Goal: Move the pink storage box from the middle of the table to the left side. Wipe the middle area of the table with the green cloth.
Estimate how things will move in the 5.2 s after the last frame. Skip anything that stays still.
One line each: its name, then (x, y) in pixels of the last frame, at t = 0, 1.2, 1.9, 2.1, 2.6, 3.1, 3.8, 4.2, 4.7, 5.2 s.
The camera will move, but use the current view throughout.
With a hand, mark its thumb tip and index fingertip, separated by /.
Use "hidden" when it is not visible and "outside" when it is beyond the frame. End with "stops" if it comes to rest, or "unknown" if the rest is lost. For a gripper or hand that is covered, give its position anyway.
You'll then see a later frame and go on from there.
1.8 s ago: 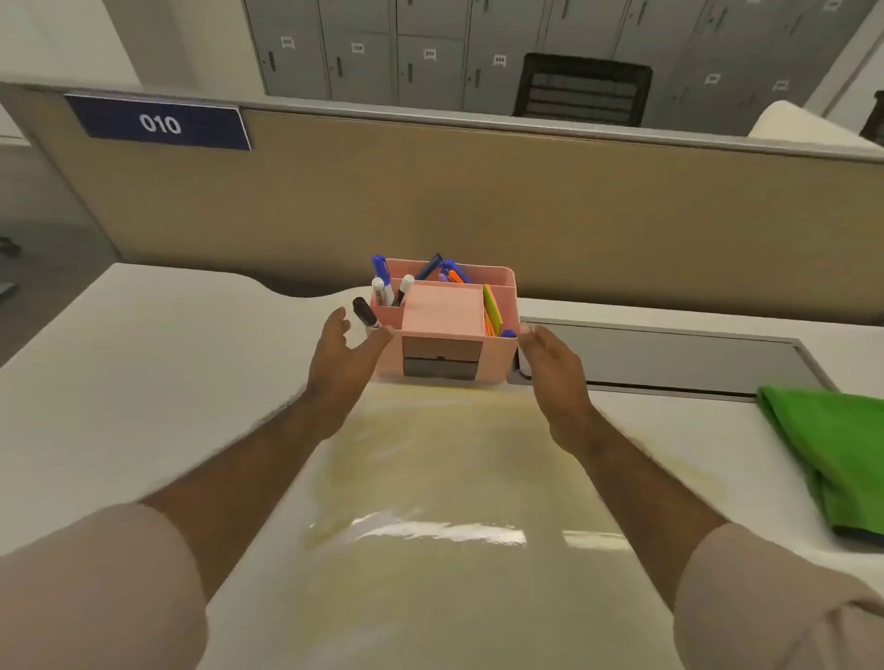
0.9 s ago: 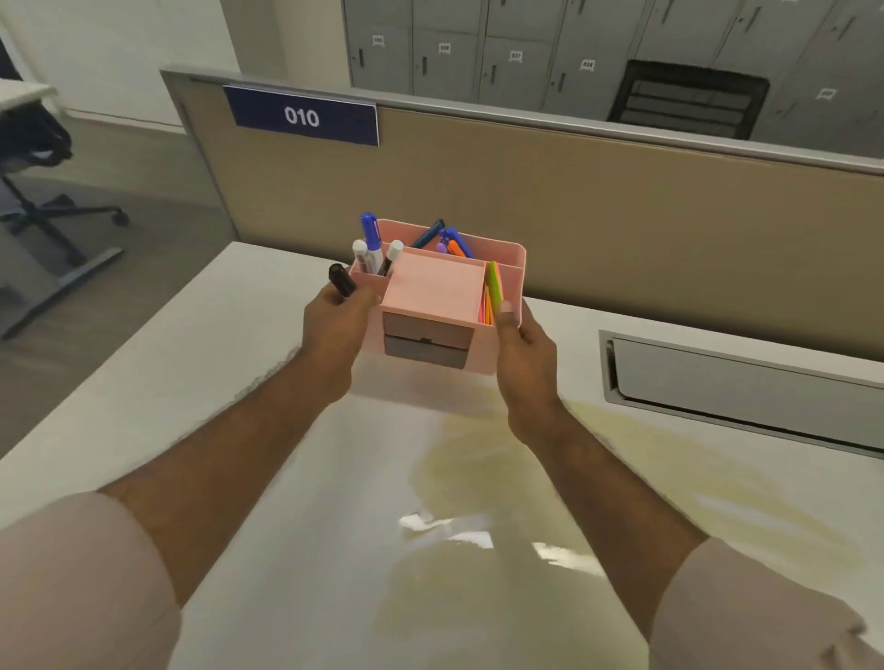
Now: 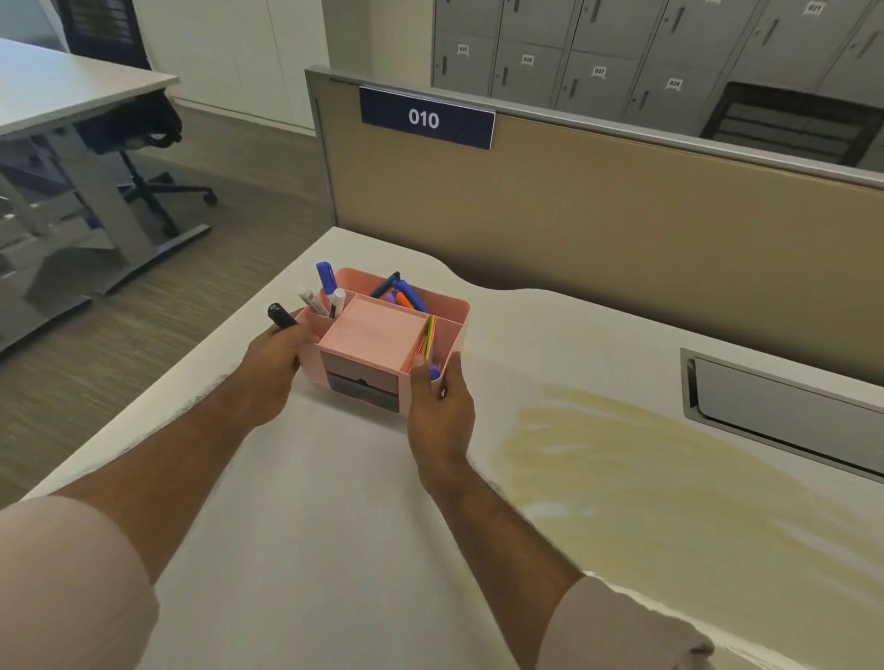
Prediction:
green cloth with black trim: outside outside outside outside outside (835, 552) (633, 438) (563, 410) (515, 430) (493, 482)
left hand: (315, 341)/(317, 326) outside outside outside outside outside (673, 422)/(658, 383) (576, 391)/(563, 356) (526, 423)/(512, 383) (511, 481)/(494, 430)
right hand: (417, 356)/(444, 343) outside outside outside outside outside (663, 418)/(672, 382) (573, 388)/(583, 356) (521, 419)/(529, 380) (496, 495)/(508, 436)

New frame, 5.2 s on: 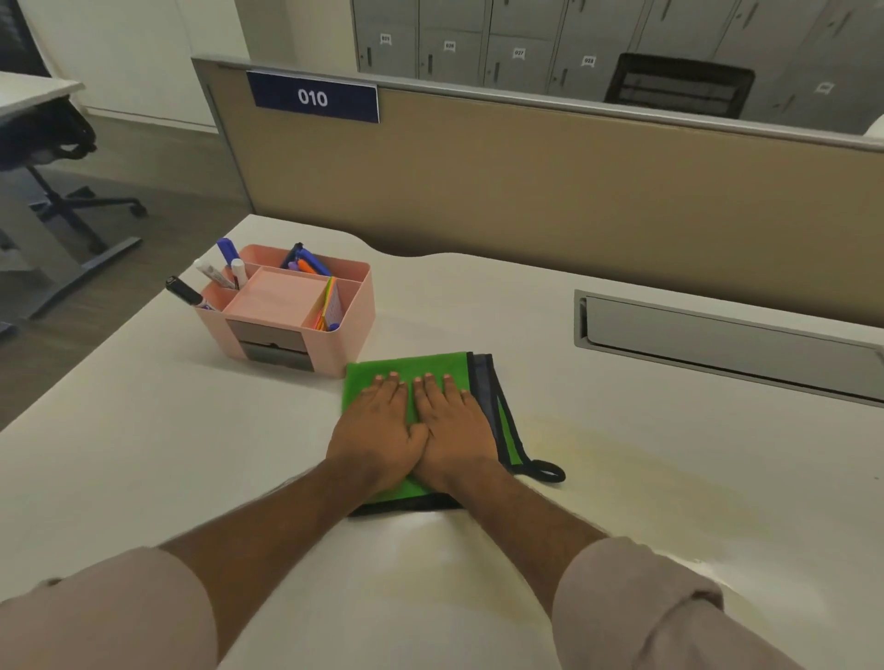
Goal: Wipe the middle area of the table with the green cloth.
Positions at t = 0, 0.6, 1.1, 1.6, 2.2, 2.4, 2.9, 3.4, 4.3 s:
green cloth with black trim: (421, 431) (421, 432) (407, 496) (401, 664) outside outside outside (508, 508) (548, 399)
left hand: (416, 414)/(402, 374) (424, 406)/(415, 360) (412, 464)/(408, 409) (402, 606)/(400, 519) outside/(438, 616) outside/(442, 615) (491, 607)/(478, 520) (508, 470)/(499, 415) (555, 378)/(543, 340)
right hand: (404, 427)/(416, 378) (411, 416)/(427, 362) (401, 470)/(420, 411) (394, 605)/(418, 521) outside/(453, 627) outside/(457, 625) (472, 613)/(491, 524) (495, 475)/(511, 416) (542, 386)/(557, 343)

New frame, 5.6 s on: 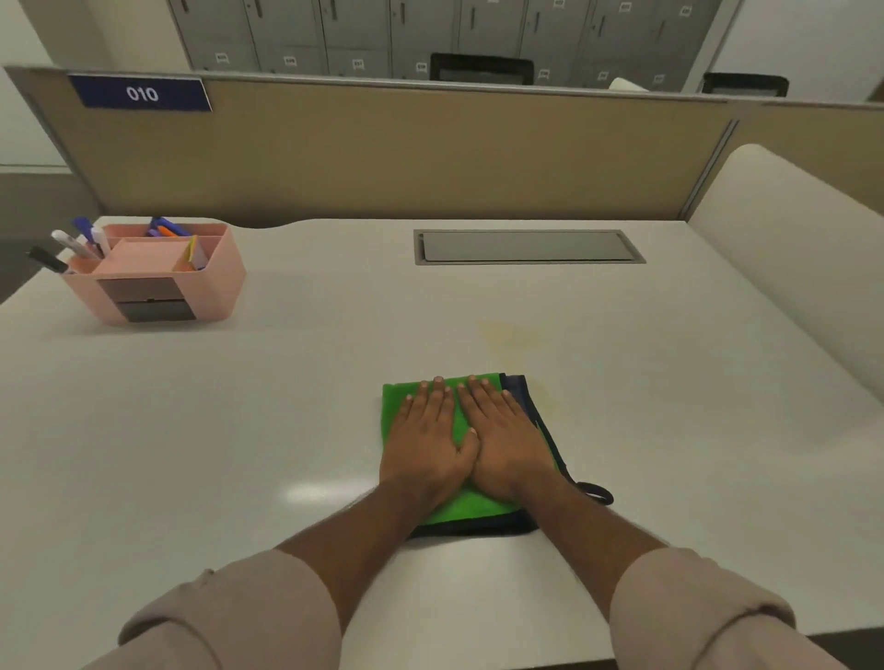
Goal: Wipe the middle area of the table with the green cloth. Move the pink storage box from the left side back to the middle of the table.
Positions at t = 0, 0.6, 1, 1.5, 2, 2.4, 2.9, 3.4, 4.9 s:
green cloth with black trim: (467, 453) (482, 434) (483, 373) (502, 323) (555, 358) (574, 427) (477, 471) (381, 434) (385, 359)
left hand: (472, 427)/(449, 381) (488, 403)/(462, 361) (487, 343)/(467, 311) (509, 295)/(488, 273) (564, 333)/(542, 305) (580, 403)/(562, 362) (469, 444)/(458, 392) (376, 403)/(365, 358) (166, 301)/(163, 302)
right hand: (462, 434)/(462, 384) (477, 410)/(474, 363) (480, 350)/(478, 312) (501, 306)/(500, 273) (555, 343)/(559, 306) (572, 411)/(580, 365) (462, 450)/(474, 394) (365, 410)/(375, 357) (229, 274)/(258, 267)

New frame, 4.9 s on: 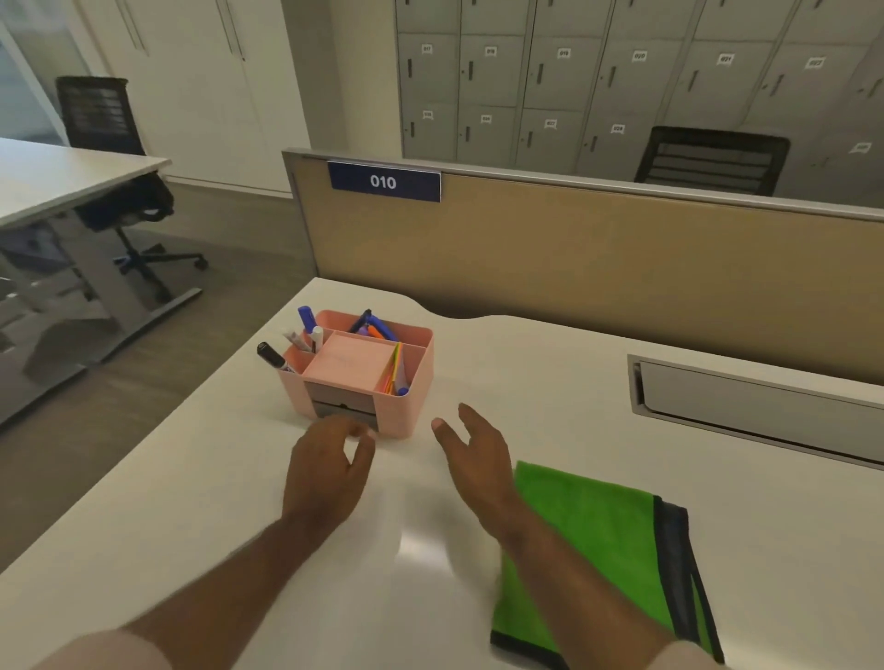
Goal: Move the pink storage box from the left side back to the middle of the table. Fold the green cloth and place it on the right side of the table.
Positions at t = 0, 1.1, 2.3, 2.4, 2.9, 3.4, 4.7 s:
pink storage box with pens: (356, 374) (454, 352) (576, 351) stops
green cloth with black trim: (602, 569) (602, 569) (602, 569) (602, 569) (602, 569) (590, 576) outside
left hand: (360, 426)/(356, 422) (399, 343)/(382, 341) (536, 340)/(519, 337) (538, 344)/(518, 338) (533, 489)/(512, 459) (535, 558)/(516, 568) outside
right hand: (433, 416)/(458, 399) (509, 363)/(504, 344) (645, 348)/(626, 346) (647, 351)/(627, 350) (684, 552)/(695, 552) (665, 614)/(669, 620) outside

